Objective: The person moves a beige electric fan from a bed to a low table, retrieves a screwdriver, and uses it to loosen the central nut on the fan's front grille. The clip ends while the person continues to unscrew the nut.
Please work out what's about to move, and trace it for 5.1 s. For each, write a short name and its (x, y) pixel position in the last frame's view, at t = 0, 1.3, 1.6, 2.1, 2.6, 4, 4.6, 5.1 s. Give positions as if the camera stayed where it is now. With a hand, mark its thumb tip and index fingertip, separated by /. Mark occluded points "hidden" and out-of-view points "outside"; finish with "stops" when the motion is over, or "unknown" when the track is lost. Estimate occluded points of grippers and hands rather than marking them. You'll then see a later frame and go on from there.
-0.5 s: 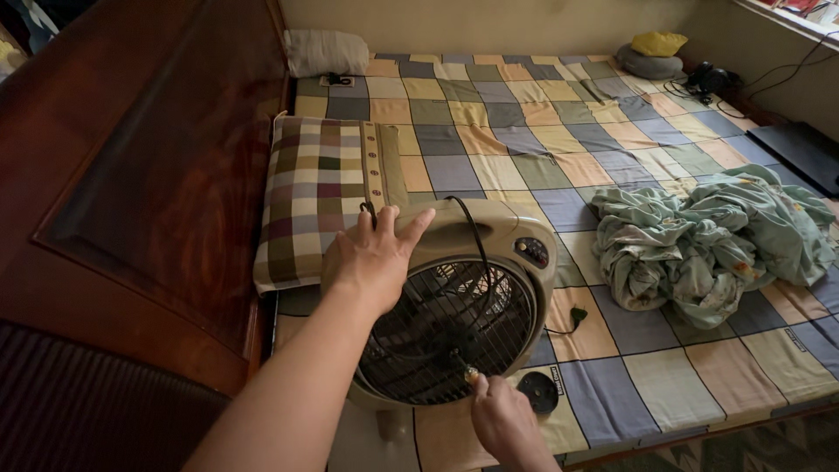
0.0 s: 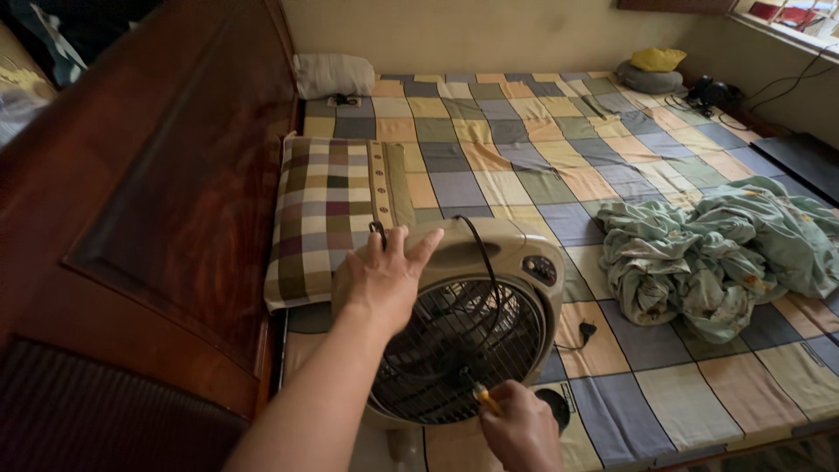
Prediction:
yellow-handled screwdriver: (482, 395) (483, 398) (481, 399) (483, 394) (481, 396) (475, 397) (491, 385) (487, 378)
right hand: (485, 408)/(495, 394) (485, 407)/(495, 388) (479, 417)/(490, 388) (481, 414)/(492, 382) (486, 393)/(492, 384) (469, 406)/(478, 374) (467, 371)/(468, 376) (467, 369)/(467, 376)

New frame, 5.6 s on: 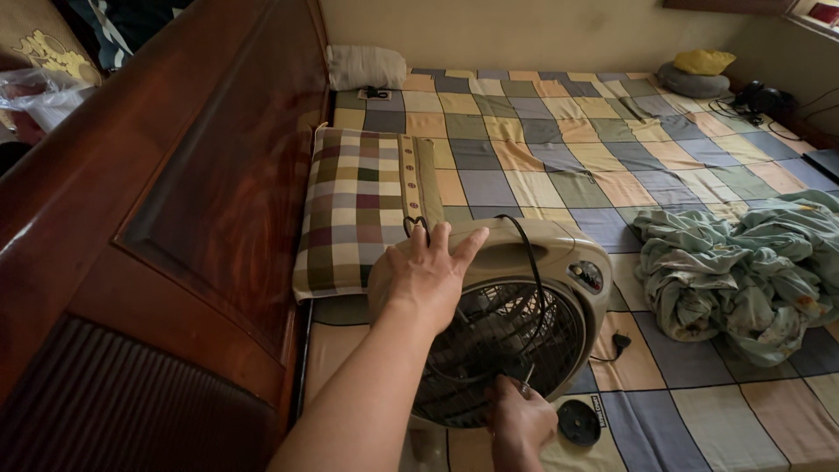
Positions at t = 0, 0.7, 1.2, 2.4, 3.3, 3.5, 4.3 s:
yellow-handled screwdriver: (524, 387) (534, 388) (537, 395) (562, 421) (605, 415) (597, 406) (570, 410)
left hand: (433, 291)/(481, 226) (434, 293)/(480, 226) (431, 292)/(482, 229) (404, 279)/(473, 221) (430, 283)/(470, 209) (439, 287)/(455, 211) (481, 260)/(451, 219)
right hand: (503, 376)/(502, 380) (506, 377)/(500, 385) (511, 386)/(507, 388) (539, 407)/(533, 408) (586, 407)/(580, 408) (578, 400)/(573, 403) (551, 409)/(549, 414)

